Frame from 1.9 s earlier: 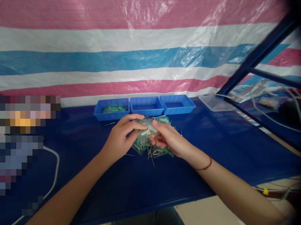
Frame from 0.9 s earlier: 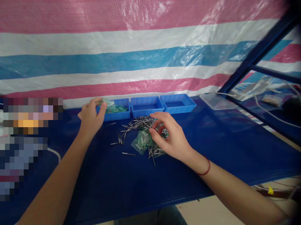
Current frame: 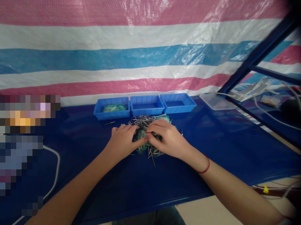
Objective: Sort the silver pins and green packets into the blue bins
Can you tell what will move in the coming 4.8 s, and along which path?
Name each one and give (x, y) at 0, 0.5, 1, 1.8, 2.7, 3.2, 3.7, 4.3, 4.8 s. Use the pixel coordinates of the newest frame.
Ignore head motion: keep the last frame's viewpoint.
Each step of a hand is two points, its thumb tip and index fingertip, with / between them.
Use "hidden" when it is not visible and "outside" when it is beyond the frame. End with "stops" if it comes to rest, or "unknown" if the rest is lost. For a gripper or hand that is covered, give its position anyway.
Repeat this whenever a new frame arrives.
green packet: (141, 136) (138, 130) (150, 125) (112, 100) hidden hidden hidden hidden hidden
green packet: (140, 149) (140, 149) (140, 149) (140, 149) (130, 144) (138, 133) (140, 127) (138, 129) (102, 99)
left hand: (148, 139)/(140, 131) (137, 130)/(137, 123) (151, 140)/(154, 139) (114, 103)/(115, 106) (129, 126)/(130, 128) (136, 136)/(134, 126) (136, 130)/(138, 129) (134, 120)/(139, 129) (105, 99)/(102, 97)
right hand: (149, 135)/(147, 137) (150, 132)/(149, 136) (153, 122)/(153, 131) (157, 130)/(151, 128) (136, 154)/(131, 145) (145, 133)/(143, 134) (149, 127)/(151, 137) (150, 135)/(141, 130) (151, 133)/(146, 122)

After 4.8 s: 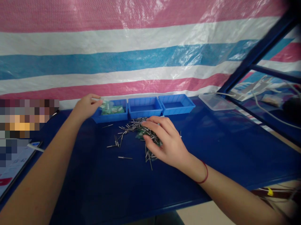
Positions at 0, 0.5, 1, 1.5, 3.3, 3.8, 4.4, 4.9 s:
green packet: (161, 121) (161, 121) (161, 121) (161, 121) (161, 121) (162, 121) (160, 116) (138, 131)
left hand: (103, 103)/(100, 100) (134, 124)/(133, 124) (139, 134)/(138, 135) (141, 133)/(140, 131) (112, 108)/(111, 109) (143, 133)/(146, 129) (144, 137)/(146, 134) (141, 131)/(141, 136)
right hand: (148, 137)/(142, 125) (157, 127)/(153, 126) (152, 131)/(150, 131) (144, 138)/(149, 141) (171, 117)/(165, 113) (163, 123)/(169, 125) (165, 117)/(167, 115) (150, 135)/(145, 130)

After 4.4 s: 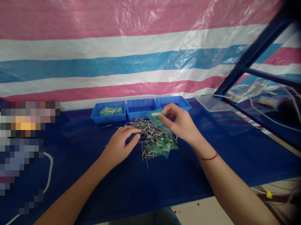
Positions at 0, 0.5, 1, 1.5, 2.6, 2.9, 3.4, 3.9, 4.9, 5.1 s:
green packet: (156, 117) (134, 130) (137, 135) (125, 115) hidden hidden hidden hidden hidden hidden
green packet: hidden hidden hidden hidden (163, 123) (160, 121) (134, 128) (144, 141) (102, 111) hidden
left hand: (140, 136)/(143, 134) (137, 130)/(137, 135) (130, 133)/(137, 125) (123, 118)/(123, 116) (153, 158)/(159, 153) (150, 152)/(155, 149) (136, 126)/(142, 132) (133, 139)/(147, 134) (101, 112)/(98, 106) (103, 114)/(102, 111)
right hand: (160, 118)/(162, 116) (145, 135)/(140, 130) (142, 132)/(145, 136) (148, 124)/(148, 124) (163, 122)/(163, 122) (167, 117)/(166, 119) (147, 135)/(143, 137) (146, 128)/(145, 142) (147, 133)/(143, 121) (148, 132)/(145, 121)

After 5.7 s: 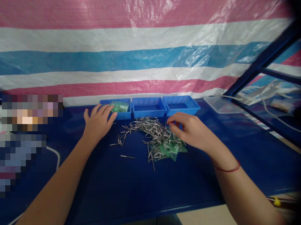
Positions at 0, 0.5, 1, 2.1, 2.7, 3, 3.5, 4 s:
green packet: (166, 150) (168, 148) (167, 149) (156, 139) (150, 131) (150, 130) (142, 126) (151, 128)
left hand: (115, 114)/(114, 108) (150, 144)/(153, 138) (159, 158)/(160, 153) (150, 139)/(153, 133) (149, 137)/(148, 137) (142, 126)/(143, 125) (142, 129)/(144, 127) (138, 130)/(141, 116)
right hand: (172, 126)/(168, 127) (172, 160)/(172, 142) (178, 151)/(170, 142) (158, 140)/(157, 141) (154, 136)/(155, 135) (158, 133)/(155, 132) (157, 128)/(155, 131) (156, 130)/(160, 131)

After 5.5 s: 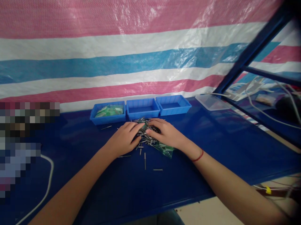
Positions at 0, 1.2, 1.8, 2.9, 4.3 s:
green packet: hidden (142, 129) (140, 127) (140, 131) (113, 109)
pile of silver pins: (145, 134) (145, 144) stops
left hand: (142, 138)/(146, 127) (139, 132)/(139, 126) (134, 128)/(134, 120) (132, 131)/(137, 130) (113, 106)/(110, 103)
right hand: (148, 132)/(146, 128) (148, 126)/(144, 124) (146, 123)/(148, 121) (147, 123)/(145, 138) (140, 135)/(142, 130)

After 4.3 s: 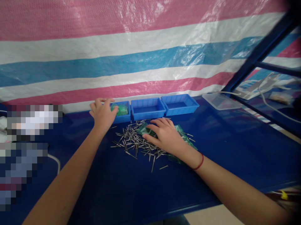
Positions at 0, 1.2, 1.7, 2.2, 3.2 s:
green packet: (145, 130) (144, 130) (150, 128) (106, 107) hidden
green packet: (180, 131) (180, 131) hidden hidden (178, 125)
left hand: (118, 107)/(114, 103) (142, 132)/(146, 130) (138, 129)/(143, 120) (107, 108)/(104, 104) (160, 156)/(164, 149)
right hand: (145, 135)/(147, 130) (154, 130)/(152, 139) (153, 131)/(161, 136) (157, 129)/(153, 129) (184, 123)/(183, 123)

